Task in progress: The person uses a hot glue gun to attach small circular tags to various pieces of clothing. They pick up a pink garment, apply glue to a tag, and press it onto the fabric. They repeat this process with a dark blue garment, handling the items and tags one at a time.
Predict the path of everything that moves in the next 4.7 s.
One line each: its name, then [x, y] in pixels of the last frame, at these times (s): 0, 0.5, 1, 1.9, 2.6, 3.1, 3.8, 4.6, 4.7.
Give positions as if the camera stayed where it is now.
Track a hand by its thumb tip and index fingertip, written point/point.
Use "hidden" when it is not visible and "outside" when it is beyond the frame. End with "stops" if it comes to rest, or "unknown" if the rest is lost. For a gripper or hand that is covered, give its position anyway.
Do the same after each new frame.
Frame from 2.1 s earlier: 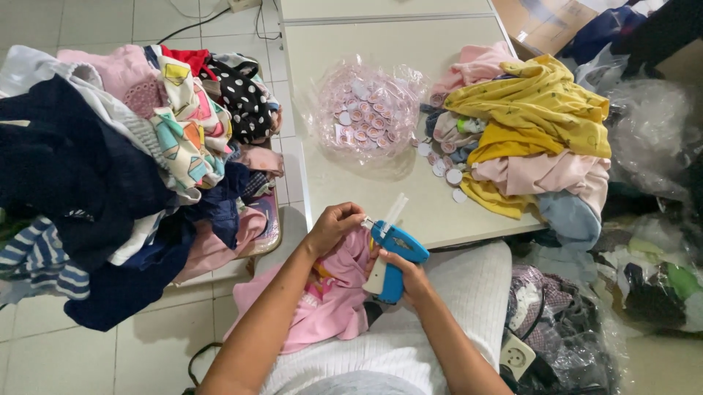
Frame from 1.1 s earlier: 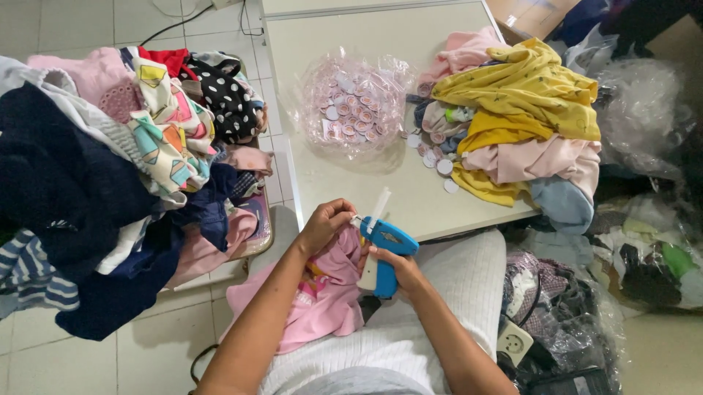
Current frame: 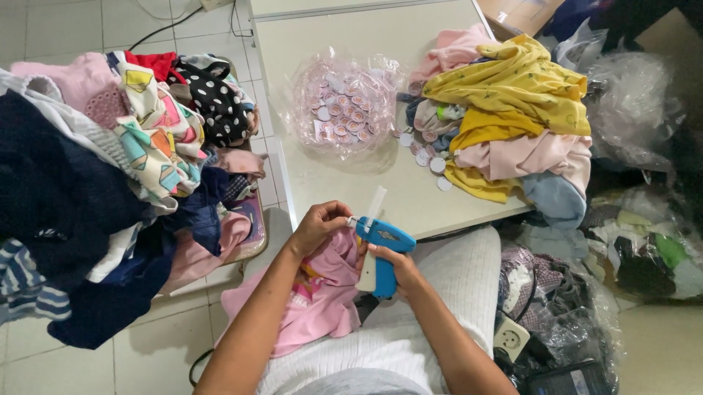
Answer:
right hand: [366, 247]/[365, 242] [369, 246]/[362, 250] [369, 245]/[365, 246] [365, 246]/[365, 240] [364, 257]/[363, 250] [375, 242]/[377, 234] [364, 240]/[373, 228] [359, 243]/[371, 233] [361, 247]/[368, 234]

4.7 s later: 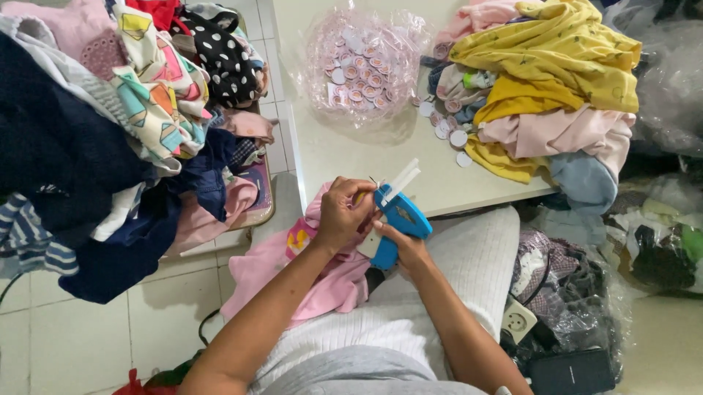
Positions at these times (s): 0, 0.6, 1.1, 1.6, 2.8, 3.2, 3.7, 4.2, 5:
blue tagging gun: [398, 222] [401, 225] [404, 227] [408, 226] [406, 229] [411, 227] [408, 227] [406, 228] [411, 223]
left hand: [371, 197]/[376, 190] [374, 200]/[380, 190] [382, 200]/[386, 192] [380, 199]/[381, 191] [379, 199]/[380, 194] [384, 214]/[386, 192] [376, 206]/[381, 195] [372, 203]/[374, 196] [381, 203]/[379, 194]
right hand: [377, 228]/[384, 215] [373, 234]/[385, 217] [375, 234]/[388, 214] [413, 221]/[389, 226] [407, 230]/[389, 232] [431, 207]/[390, 225] [426, 210]/[387, 227] [420, 214]/[384, 228] [436, 205]/[390, 223]

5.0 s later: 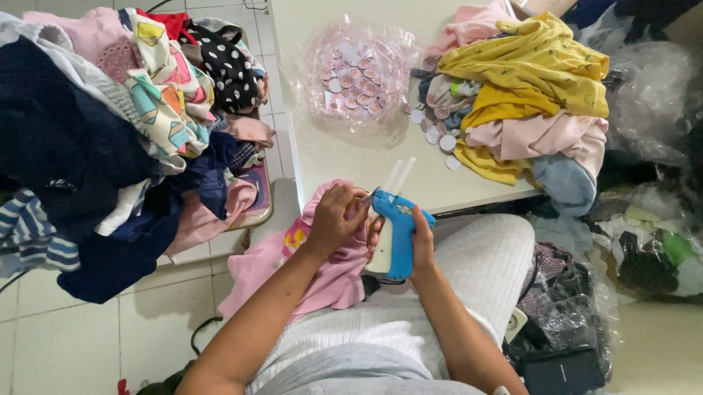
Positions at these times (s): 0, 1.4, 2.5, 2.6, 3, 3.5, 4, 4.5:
small round tag: hidden hidden hidden hidden hidden hidden [346, 193] [327, 181]
left hand: [370, 204]/[368, 196] [365, 196]/[364, 193] [368, 201]/[373, 196] [370, 200]/[374, 196] [364, 196]/[362, 181] [360, 193]/[364, 190] [325, 175]/[331, 177] [302, 169]/[308, 171]
right hand: [421, 206]/[379, 224] [376, 228]/[379, 216] [378, 223]/[380, 223] [375, 221]/[378, 222] [375, 223]/[377, 227] [366, 227]/[369, 225] [364, 222]/[366, 226] [377, 207]/[372, 219]

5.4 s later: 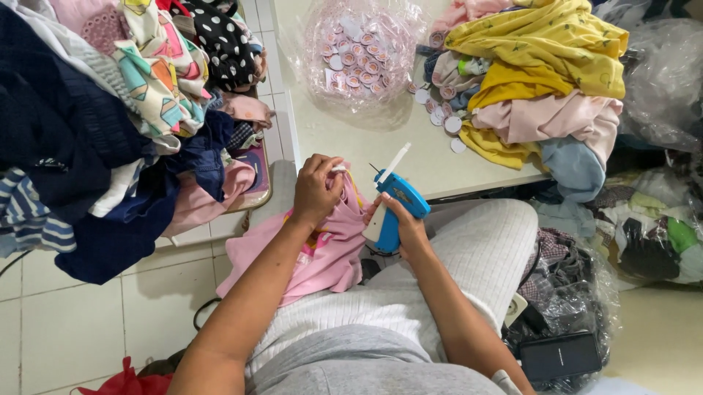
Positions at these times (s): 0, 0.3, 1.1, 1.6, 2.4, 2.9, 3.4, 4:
blue tagging gun: [397, 205] [397, 204] [397, 203] [397, 205] [407, 191] [399, 176] [393, 171] [398, 170]
pink garment with yellow trim: [315, 248] [316, 246] [317, 247] [316, 248] [316, 245] [315, 244] [296, 238] [289, 218]
left hand: [340, 177]/[342, 164] [338, 177]/[341, 168] [342, 169]/[344, 162] [335, 170]/[341, 158] [317, 159]/[317, 155] [334, 170]/[331, 161] [333, 174]/[343, 156] [337, 185]/[353, 180]
right hand: [383, 192]/[377, 203] [384, 193]/[377, 205] [383, 194]/[376, 204] [383, 194]/[377, 204] [401, 186]/[392, 182] [383, 183]/[392, 171] [392, 174]/[392, 174] [392, 174]/[397, 182]

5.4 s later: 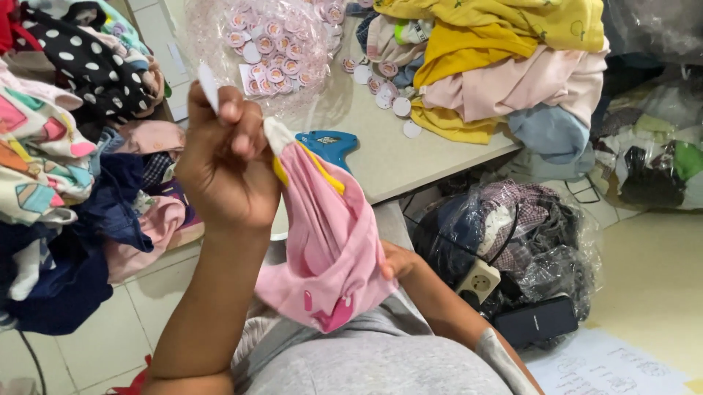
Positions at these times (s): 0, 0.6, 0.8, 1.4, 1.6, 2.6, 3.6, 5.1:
pink garment with yellow trim: [327, 247] [532, 164] [523, 106] outside outside outside outside outside
small round tag: [209, 86] [357, 96] [410, 52] hidden hidden hidden hidden hidden
left hand: [225, 121]/[206, 87] [358, 119]/[359, 83] [413, 66]/[400, 45] [391, 51]/[388, 45] [395, 58]/[391, 50] [392, 51]/[396, 52] [400, 92]/[395, 89] [276, 185]/[278, 178]
right hand: [368, 285]/[342, 247] [580, 201]/[561, 144] unknown

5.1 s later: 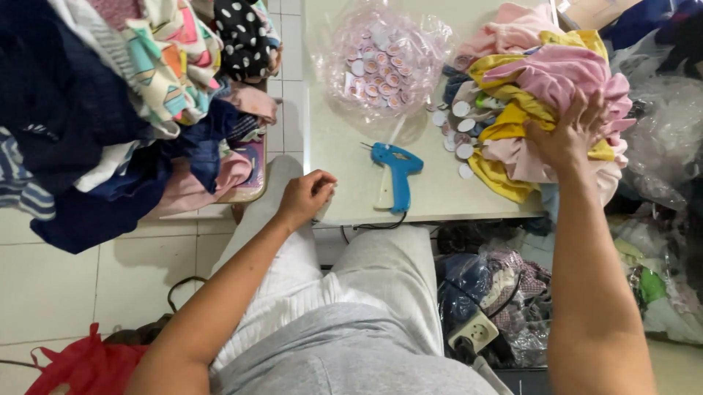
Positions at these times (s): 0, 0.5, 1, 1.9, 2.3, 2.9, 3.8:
blue tagging gun: [395, 169] [395, 169] [389, 169] [386, 171] [382, 172] [412, 173] [408, 201]
left hand: [331, 188]/[334, 183] [325, 187]/[330, 184] [322, 183]/[327, 181] [315, 168]/[314, 176] [308, 166]/[308, 176] [336, 182]/[327, 151] [376, 194]/[376, 181]
right hand: [525, 128]/[577, 91] [408, 182]/[422, 179] [393, 185]/[414, 190] [385, 190]/[407, 191] [383, 195]/[403, 194] [422, 185]/[420, 183] [408, 205]/[391, 196]

